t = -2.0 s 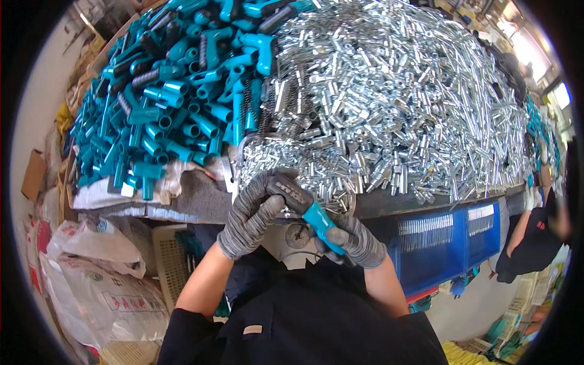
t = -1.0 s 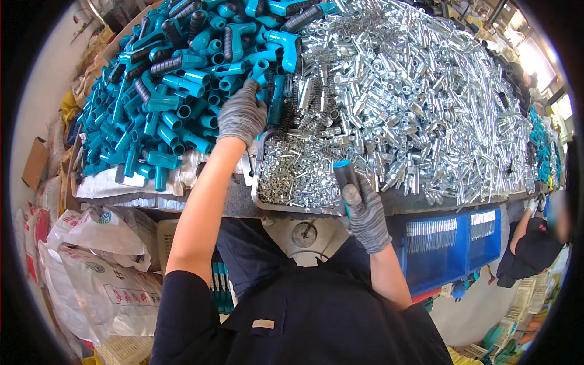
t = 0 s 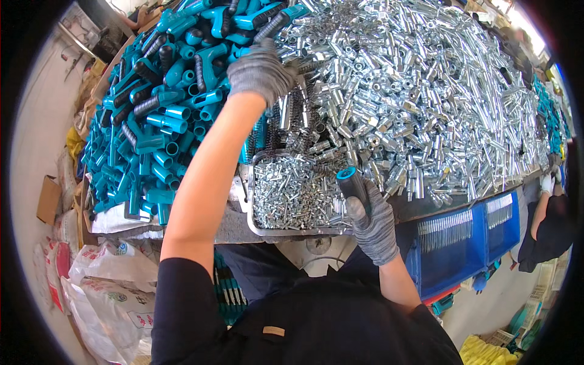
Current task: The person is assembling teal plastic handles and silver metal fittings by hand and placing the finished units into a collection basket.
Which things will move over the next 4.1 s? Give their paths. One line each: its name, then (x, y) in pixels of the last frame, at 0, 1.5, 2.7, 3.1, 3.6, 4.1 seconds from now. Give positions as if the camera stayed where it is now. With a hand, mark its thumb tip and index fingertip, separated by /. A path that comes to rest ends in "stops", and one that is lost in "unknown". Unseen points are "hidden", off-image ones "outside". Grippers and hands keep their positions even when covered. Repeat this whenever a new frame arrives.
teal tube housing with metal valve end: (361, 208) (357, 253) (358, 242) (390, 238) (363, 225) (433, 222)
black grip sleeve: (352, 186) (348, 221) (345, 218) (389, 209) (356, 205) (450, 207)
teal pistol handle with black ribbed grip: hidden (350, 141) (331, 177) (372, 156) (363, 142) (480, 174)
left hand: (294, 66)/(272, 54) (362, 165)/(362, 129) (363, 140)/(392, 137) (349, 133)/(351, 117) (399, 152)/(381, 113) (383, 126)/(377, 115)
right hand: (348, 200)/(354, 181) (376, 218)/(324, 226) (357, 224)/(343, 222) (405, 220)/(365, 223) (370, 267)/(344, 270) (423, 224)/(413, 215)

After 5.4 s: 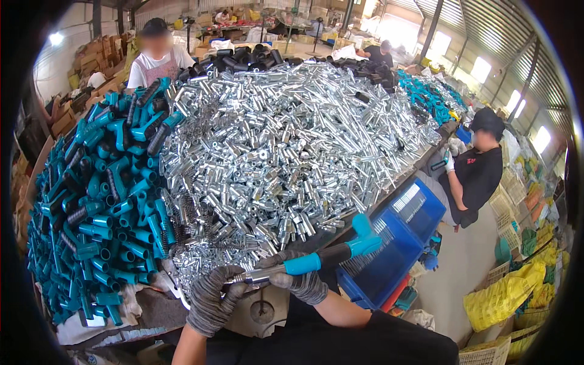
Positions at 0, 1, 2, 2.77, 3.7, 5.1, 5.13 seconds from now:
teal tube housing with metal valve end: (301, 266) (300, 263) (301, 262) (293, 317) (262, 318) hidden hidden
black grip sleeve: (334, 255) (330, 253) (325, 252) (317, 308) hidden hidden hidden
teal pistol handle with black ribbed grip: (365, 237) (355, 241) (344, 242) (365, 285) hidden (258, 324) (244, 332)
silver threaded hose connector: (243, 278) (243, 278) (249, 281) (267, 325) hidden hidden hidden
left hand: (242, 284)/(235, 272) (245, 278)/(241, 255) (260, 286)/(239, 243) (276, 331)/(283, 323) (247, 306)/(237, 297) (265, 327)/(258, 326) (254, 330)/(248, 330)
right hand: (273, 277)/(264, 263) (274, 273)/(262, 267) (278, 267)/(274, 262) (317, 281)/(305, 294) (264, 323)/(266, 314) (268, 302)/(263, 307) (264, 301)/(258, 307)

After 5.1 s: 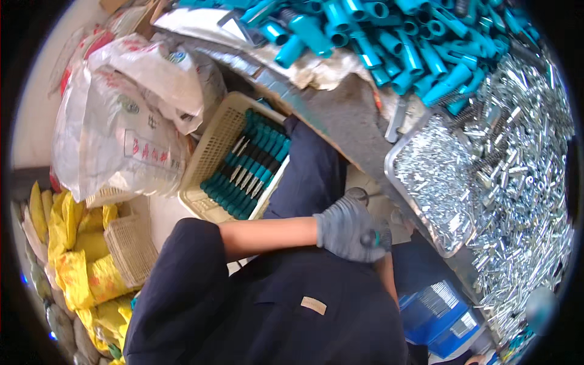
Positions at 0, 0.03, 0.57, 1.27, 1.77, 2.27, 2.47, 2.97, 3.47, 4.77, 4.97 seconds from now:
teal pistol handle with black ribbed grip: (372, 238) (364, 232) (155, 165) hidden hidden hidden hidden hidden hidden hidden hidden
silver cylindrical valve body: hidden hidden hidden hidden hidden hidden hidden (437, 124) (386, 116) (430, 211) (458, 196)
left hand: (374, 250)/(369, 237) (374, 247)/(367, 235) (169, 159)/(171, 161) (241, 135)/(233, 131) (246, 127)/(249, 128) (401, 182)/(409, 148) (420, 185)/(434, 159) (428, 142)/(430, 114) (398, 124)/(393, 120) (433, 233)/(441, 205) (463, 237)/(468, 202)
right hand: (375, 213)/(365, 207) (374, 208)/(364, 202) (390, 224)/(386, 211) (392, 227)/(385, 218) (384, 238)/(382, 230) (499, 150)/(508, 137) (481, 114)/(488, 99) (471, 129)/(468, 120) (513, 70)/(511, 71) (451, 227)/(452, 208) (445, 227)/(441, 203)

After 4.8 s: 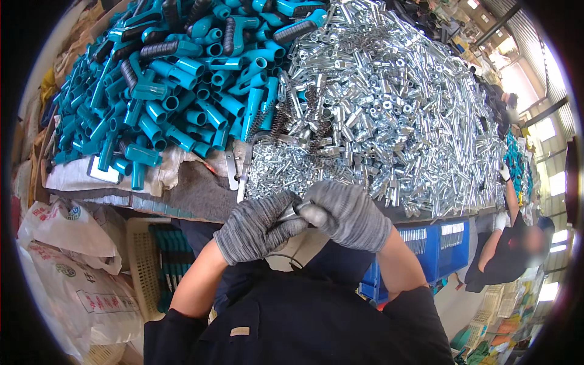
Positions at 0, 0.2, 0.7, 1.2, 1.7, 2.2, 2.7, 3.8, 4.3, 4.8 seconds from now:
silver cylindrical valve body: (288, 214) (277, 197) (240, 180) (228, 174) (263, 205) (298, 234) (202, 157) (204, 156) (205, 156) (281, 210)
small silver valve fitting: hidden hidden hidden (329, 163) (327, 198) hidden hidden hidden hidden hidden
left hand: (301, 226)/(296, 203) (303, 218)/(296, 191) (246, 198)/(243, 184) (228, 184)/(227, 178) (253, 211)/(252, 193) (285, 240)/(294, 215) (196, 169)/(205, 172) (200, 168)/(203, 170) (199, 167)/(205, 173) (299, 222)/(289, 207)
right hand: (310, 213)/(309, 197) (307, 216)/(298, 201) (315, 171)/(321, 165) (326, 168)/(331, 153) (317, 208)/(310, 190) (321, 257)/(313, 236) (384, 247)/(385, 247) (399, 244)/(404, 242) (402, 242)/(401, 241) (424, 234)/(416, 232)

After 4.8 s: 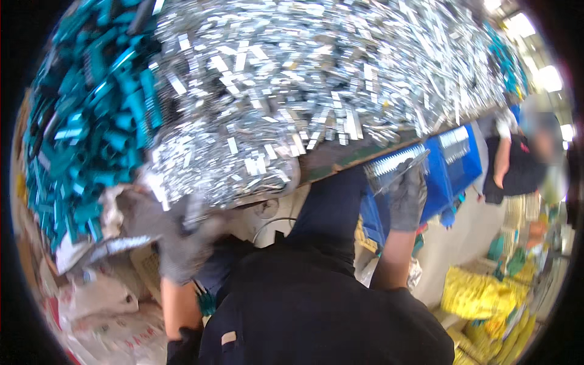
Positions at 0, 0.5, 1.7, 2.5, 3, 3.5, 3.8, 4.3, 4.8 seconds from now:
silver cylindrical valve body: (193, 212) (191, 209) (186, 205) (154, 196) (157, 195) (161, 204) (155, 220) (208, 214) (207, 226)
teal slotted tube housing: (143, 122) (143, 122) (143, 122) (143, 122) (143, 122) (154, 173) (149, 133) (266, 162) (254, 187)
thin silver valve rod: (411, 166) (218, 171) (200, 169) (154, 175) (156, 175) (163, 185) (155, 194) hidden hidden
left hand: (215, 218)/(208, 200) (206, 225)/(202, 215) (188, 221)/(190, 211) (156, 210)/(156, 203) (155, 210)/(161, 206) (157, 222)/(165, 220) (152, 234)/(160, 238) (192, 230)/(196, 221) (183, 212)/(203, 211)
right hand: (411, 163)/(401, 162) (218, 173)/(216, 170) (191, 175)/(192, 172) (135, 108)/(140, 76) (121, 104)/(123, 81) (146, 167)/(133, 163) (132, 170)/(131, 130) (261, 145)/(267, 135) (258, 171)/(261, 156)

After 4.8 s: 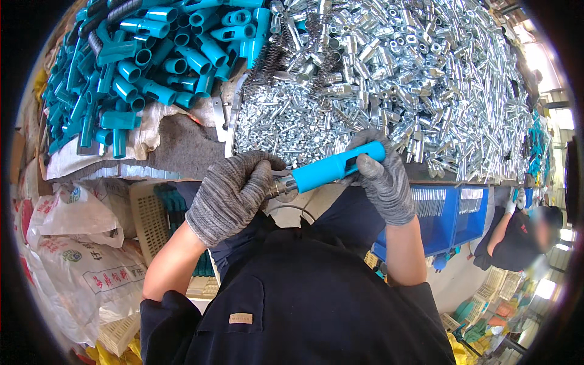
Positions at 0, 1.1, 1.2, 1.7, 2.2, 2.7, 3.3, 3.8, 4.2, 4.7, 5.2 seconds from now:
silver cylindrical valve body: (282, 185) hidden hidden hidden hidden (344, 149) (325, 203) (346, 200) (340, 204) (342, 205) (344, 208)
teal slotted tube housing: (338, 166) (250, 136) (252, 135) (272, 135) (292, 136) (390, 126) (316, 140) (340, 139) (338, 137) (331, 136) (349, 132)
small silver screw: hidden hidden (290, 116) (280, 137) hidden hidden hidden hidden hidden hidden hidden
left hand: (266, 161)/(280, 168) (249, 154)/(247, 141) (251, 155)/(248, 139) (269, 156)/(257, 130) (290, 162)/(277, 132) (291, 133)/(287, 119) (316, 149)/(305, 142) (299, 134)/(291, 127) (280, 121)/(280, 110) (301, 130)/(293, 124) (343, 134)/(335, 136)
right hand: (361, 154)/(357, 142) (300, 130)/(300, 119) (298, 128)/(299, 120) (286, 151)/(290, 143) (304, 134)/(307, 130) (405, 129)/(377, 115) (332, 145)/(317, 126) (344, 141)/(333, 124) (358, 131)/(327, 125) (350, 129)/(315, 125) (372, 133)/(331, 126)

